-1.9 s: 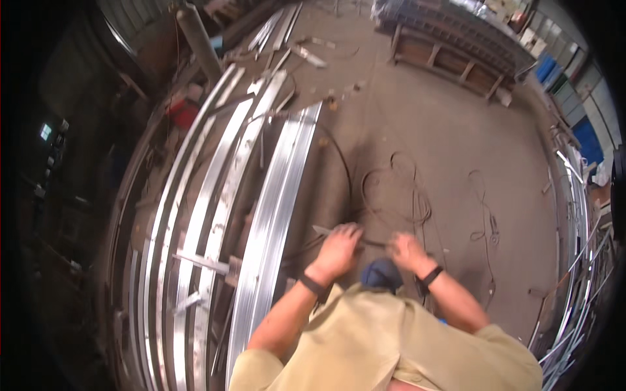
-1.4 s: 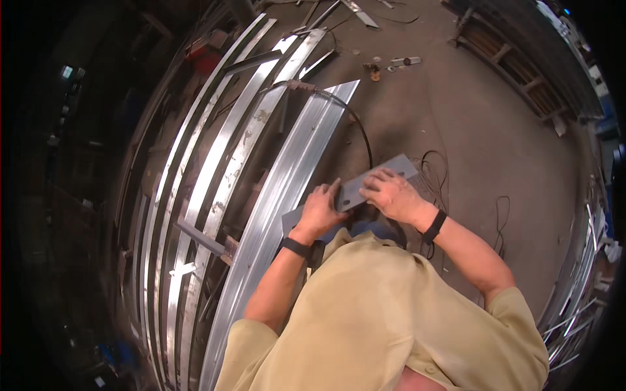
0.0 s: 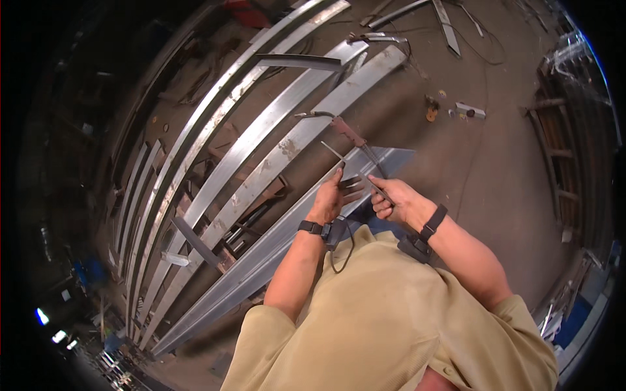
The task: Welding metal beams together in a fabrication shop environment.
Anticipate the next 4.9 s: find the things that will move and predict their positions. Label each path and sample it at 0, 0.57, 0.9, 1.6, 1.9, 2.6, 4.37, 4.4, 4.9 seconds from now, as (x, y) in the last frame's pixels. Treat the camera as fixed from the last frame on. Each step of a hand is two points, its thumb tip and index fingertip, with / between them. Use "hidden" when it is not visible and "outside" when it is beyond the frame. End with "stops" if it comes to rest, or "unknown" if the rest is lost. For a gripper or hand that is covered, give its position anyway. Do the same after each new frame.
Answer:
flat gray steel plate with holes: (358, 173) (356, 192) (361, 212) (291, 259) (319, 212) (372, 136) (395, 195) (396, 196) (396, 207)
MIG welding torch: (340, 124) (340, 124) (340, 124) (345, 127) (415, 177) (440, 246) (432, 210) (432, 211) (434, 221)
left hand: (338, 168)/(350, 168) (341, 208)/(354, 177) (349, 233)/(356, 205) (291, 270)/(293, 266) (319, 207)/(320, 217) (371, 133)/(367, 147) (375, 190)/(371, 181) (375, 188)/(370, 170) (389, 203)/(390, 206)
right hand: (371, 176)/(375, 190) (377, 192)/(387, 210) (380, 184)/(384, 200) (350, 143)/(357, 140) (408, 194)/(410, 192) (425, 258)/(427, 261) (420, 221)/(426, 217) (420, 223)/(425, 218) (424, 236)/(429, 228)

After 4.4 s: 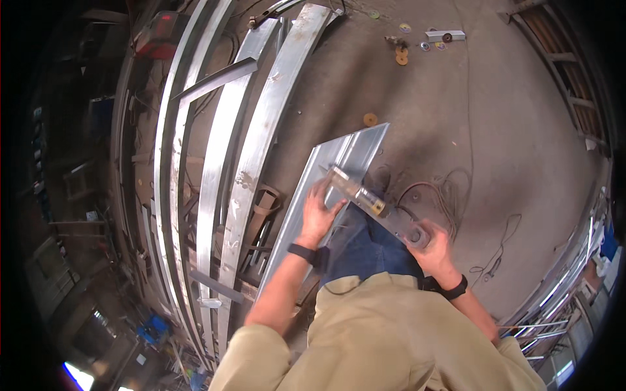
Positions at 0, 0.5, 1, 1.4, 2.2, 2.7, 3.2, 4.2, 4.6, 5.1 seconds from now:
flat gray steel plate with holes: (372, 208) (381, 213) (367, 159) (356, 128) (357, 133) (348, 136) (358, 133) (358, 132) (352, 133) (358, 130)
MIG welding torch: (415, 234) (424, 225) (472, 201) (445, 221) (430, 220) (410, 208) (423, 218) (407, 202) (396, 194) (397, 184)
left hand: (345, 201)/(333, 180) (371, 210)/(376, 207) (358, 170)/(363, 159) (355, 133)/(356, 125) (365, 134)/(364, 130) (365, 132)/(365, 129) (371, 131)/(369, 127) (371, 131)/(367, 125) (366, 130)/(363, 123) (365, 131)/(362, 126)
right hand: (408, 239)/(414, 230) (422, 242)/(427, 230) (456, 221)/(459, 218) (436, 244)/(441, 244) (427, 245)/(432, 242) (424, 227)/(426, 237) (432, 235)/(429, 243) (428, 217)/(419, 223) (422, 207)/(413, 216) (410, 201)/(407, 204)

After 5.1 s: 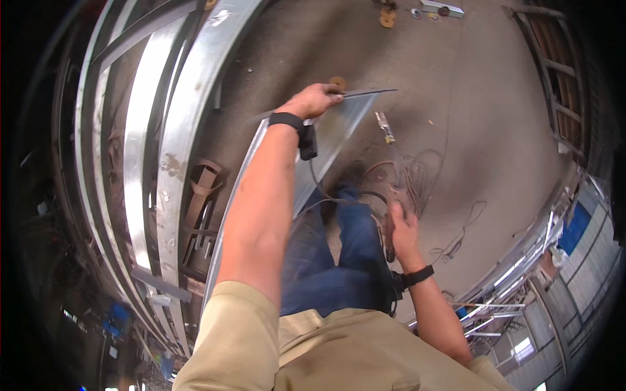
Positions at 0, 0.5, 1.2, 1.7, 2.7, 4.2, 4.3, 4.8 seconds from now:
flat gray steel plate with holes: (331, 97) (335, 97) (338, 97) (329, 99) (321, 100) stops
MIG welding torch: (397, 194) (395, 172) (392, 169) (393, 168) (410, 150) (384, 122) (379, 121) (365, 114)
left hand: (341, 99)/(336, 92) (342, 100)/(339, 92) (342, 100)/(340, 95) (339, 102)/(340, 91) (344, 100)/(332, 99) (359, 101)/(333, 105) stops
right hand: (397, 202)/(390, 202) (393, 182)/(388, 184) (389, 176)/(383, 191) (391, 175)/(382, 190) (413, 158)/(401, 172) (392, 120)/(383, 143) (388, 120)/(380, 144) (376, 108)/(373, 139)

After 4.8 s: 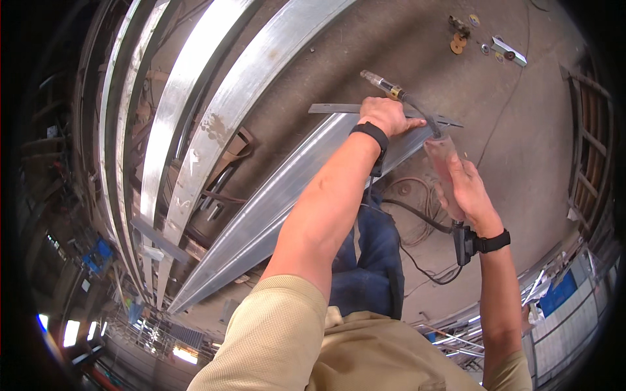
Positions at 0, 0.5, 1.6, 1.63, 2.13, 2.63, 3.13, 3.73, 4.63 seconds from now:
flat gray steel plate with holes: (385, 111) (386, 111) (391, 107) (392, 105) (386, 93) (393, 98) (391, 97) (394, 102) (386, 112)
MIG welding torch: (439, 148) (421, 148) (451, 205) (448, 202) (437, 192) (445, 194) (443, 192) (457, 198) (415, 164)
left hand: (421, 125)/(394, 118) (424, 122)/(394, 121) (416, 119)/(384, 112) (411, 116)/(378, 109) (396, 102)/(364, 93) (404, 108)/(369, 103) (403, 107)/(368, 100) (409, 111)/(374, 101) (427, 122)/(399, 122)
right hand: (456, 149)/(436, 171) (432, 145)/(438, 177) (449, 214)/(430, 205) (447, 211)/(426, 202) (443, 201)/(416, 199) (451, 199)/(424, 202) (448, 197)/(421, 199) (468, 207)/(439, 200) (422, 160)/(416, 177)

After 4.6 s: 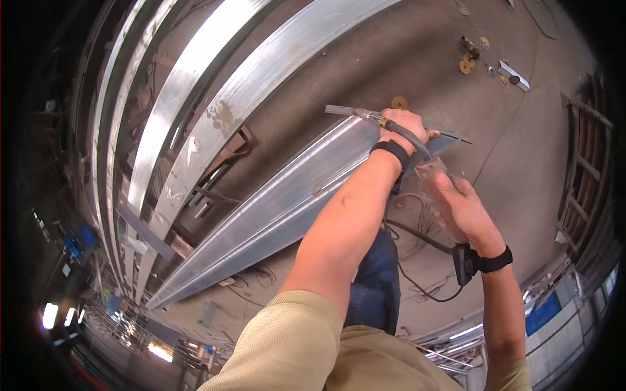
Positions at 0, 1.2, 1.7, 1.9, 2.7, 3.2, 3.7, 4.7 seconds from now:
flat gray steel plate with holes: (399, 122) (415, 125) (401, 122) stops
MIG welding torch: (431, 173) (421, 176) (466, 197) (464, 218) (430, 207) (423, 212) (414, 208) (417, 206)
left hand: (439, 135)/(410, 133) (440, 136)/(412, 133) (434, 136)/(406, 130) (420, 138)/(406, 121) (344, 221)/(330, 226) (333, 259)/(323, 259) (330, 256)/(321, 258) (326, 254)/(319, 253)
right hand: (441, 169)/(429, 188) (425, 178)/(420, 203) (477, 202)/(448, 203) (471, 223)/(446, 221) (429, 216)/(429, 216) (417, 221)/(426, 217) (406, 220)/(416, 222) (411, 220)/(420, 216)

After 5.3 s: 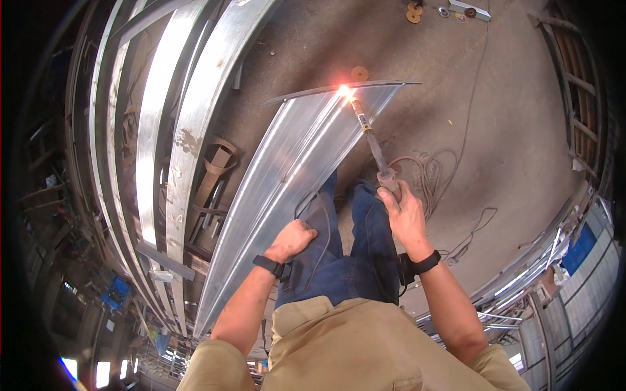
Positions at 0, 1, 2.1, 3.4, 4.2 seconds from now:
MIG welding torch: (387, 178) (383, 168) (401, 149) (442, 204) (274, 262)
left hand: (315, 236)/(308, 238) (313, 236)/(311, 238) (312, 233)/(310, 234) (276, 260)/(286, 253) (260, 250)/(271, 233)
right hand: (381, 191)/(393, 184) (378, 180)/(390, 174) (398, 161)/(417, 167) (437, 211)/(440, 206) (265, 266)/(283, 257)

